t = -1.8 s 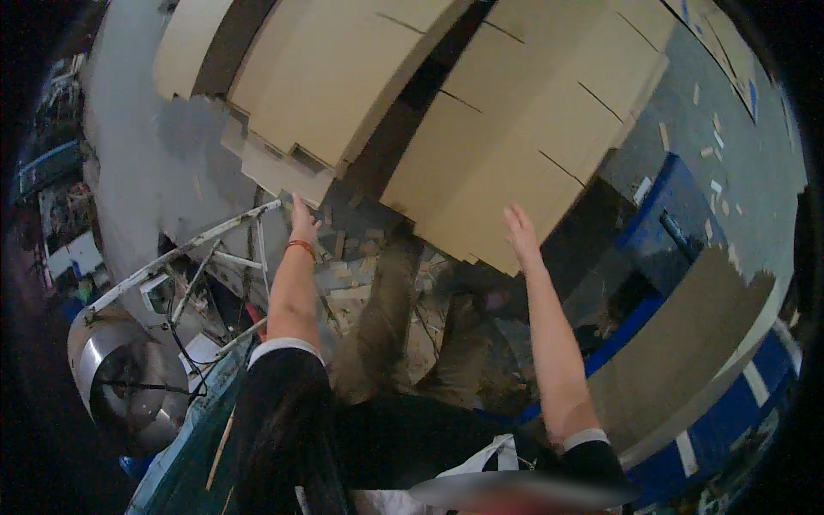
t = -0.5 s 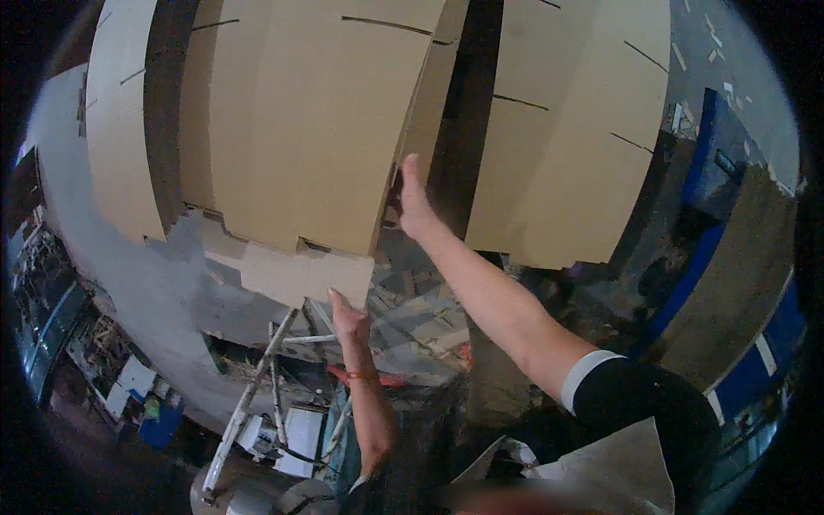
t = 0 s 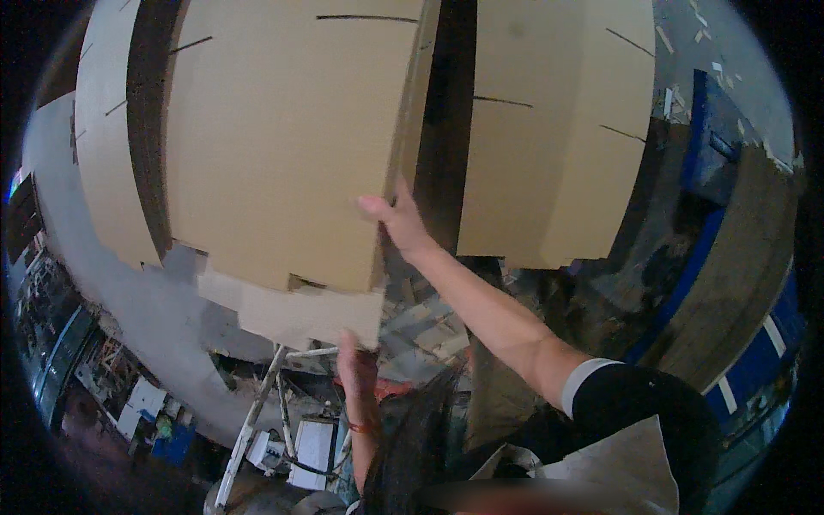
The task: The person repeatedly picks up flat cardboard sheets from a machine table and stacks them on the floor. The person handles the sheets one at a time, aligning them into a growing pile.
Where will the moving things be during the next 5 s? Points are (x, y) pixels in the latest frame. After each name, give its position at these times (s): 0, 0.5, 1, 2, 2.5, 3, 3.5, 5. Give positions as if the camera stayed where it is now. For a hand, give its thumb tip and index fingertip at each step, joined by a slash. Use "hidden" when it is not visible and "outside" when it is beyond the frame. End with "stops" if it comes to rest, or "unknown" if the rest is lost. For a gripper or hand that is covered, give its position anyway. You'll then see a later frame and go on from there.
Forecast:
bundle of slotted cardboard sheets: (290, 142) (512, 118) (523, 104) (685, 114) (675, 174) (722, 307) (761, 368) hidden
left hand: (349, 340)/(361, 331) (345, 230)/(369, 230) (426, 339)/(413, 307) (599, 361)/(615, 315) (543, 145)/(546, 157) (571, 248)/(573, 250) (713, 337)/(704, 334) (447, 248)/(447, 257)
right hand: (370, 203)/(386, 166) (664, 258)/(643, 244) (580, 251)/(579, 239) (630, 323)/(687, 293) (675, 392)/(721, 349) outside/(684, 494) (684, 494)/(695, 473) (644, 273)/(639, 263)

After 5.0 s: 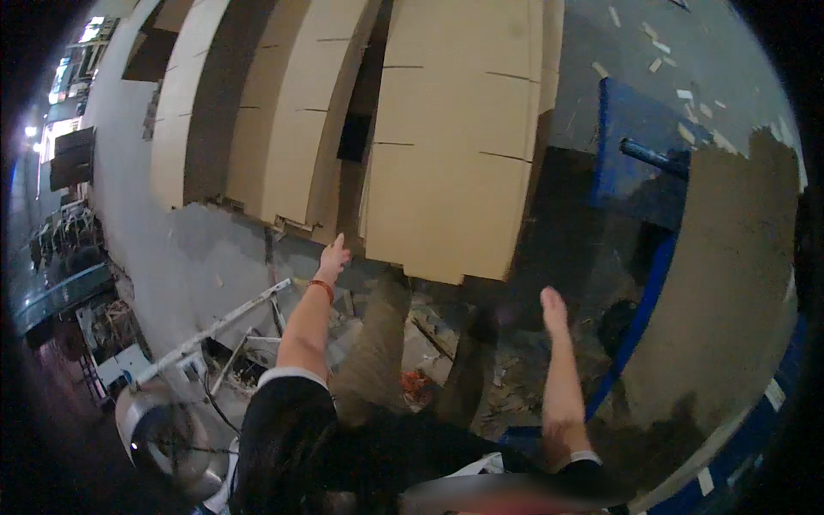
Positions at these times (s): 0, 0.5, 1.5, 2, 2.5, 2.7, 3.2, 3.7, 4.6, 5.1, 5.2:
bundle of slotted cardboard sheets: (457, 122) (436, 163) (385, 140) (471, 169) (488, 129) (501, 127) (566, 239) (627, 341) (748, 412) (730, 419) (730, 419)
left hand: (337, 234)/(345, 248) (355, 167)/(365, 179) (277, 243)/(270, 232) (400, 337)/(388, 289) (405, 344)/(398, 294) (410, 306)/(412, 294) (480, 213)/(505, 234) (491, 291)/(515, 301) (762, 342)/(753, 300) (759, 346)/(752, 301) (724, 333)/(720, 287)
right hand: (544, 293)/(547, 288) (523, 204)/(509, 209) (443, 236)/(444, 243) (429, 265)/(475, 258) (408, 267)/(474, 263) (438, 277)/(503, 260) (467, 466)/(563, 439) outside (639, 491)/(650, 506) (659, 478)/(663, 494) (649, 456)/(655, 465)

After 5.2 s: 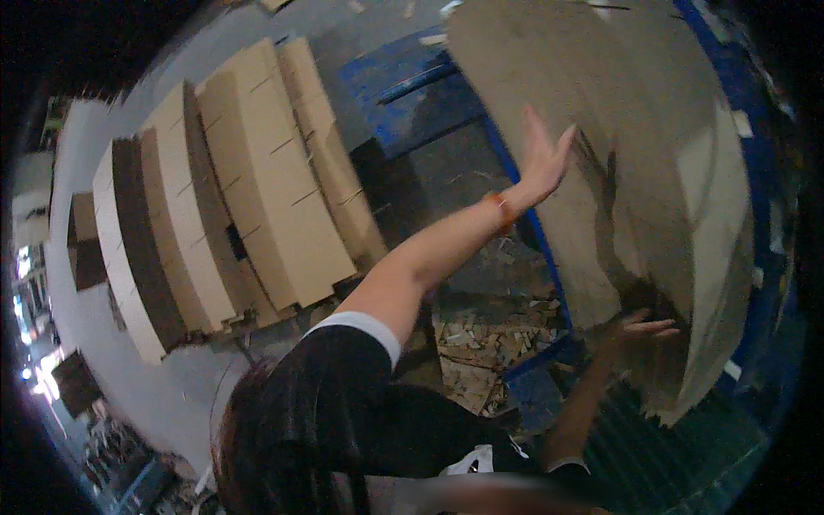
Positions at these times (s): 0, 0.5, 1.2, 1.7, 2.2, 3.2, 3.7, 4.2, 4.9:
bundle of slotted cardboard sheets: (270, 180) (270, 180) (254, 231) (250, 221) (224, 208) (280, 247) (542, 296) (719, 177) (689, 72)
left hand: (563, 138)/(522, 112) (272, 308)/(268, 312) (255, 271)/(256, 280) (242, 290)/(252, 291) (316, 321)/(299, 302) (331, 264)/(361, 256) (387, 267)/(437, 263) (675, 179)/(633, 150) (334, 292)/(329, 289)
right hand: (637, 306)/(653, 309) (367, 258)/(373, 261) (349, 227)/(352, 236) (363, 234)/(369, 239) (306, 281)/(331, 256) (372, 473)/(403, 435) outside/(641, 512) (653, 354)/(689, 355) (663, 299)/(690, 312)

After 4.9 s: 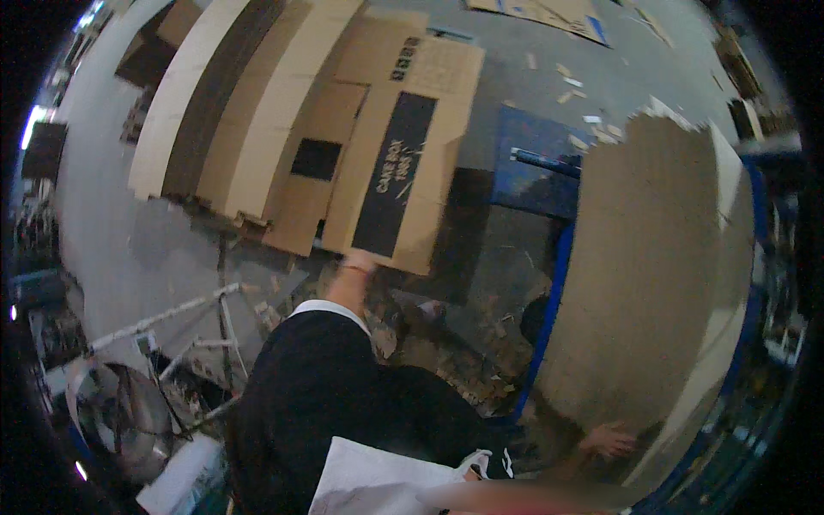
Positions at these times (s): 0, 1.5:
bundle of slotted cardboard sheets: (283, 103) (281, 155)
left hand: (378, 263)/(371, 257) (266, 263)/(278, 262)
right hand: (621, 414)/(634, 431) (369, 175)/(373, 184)

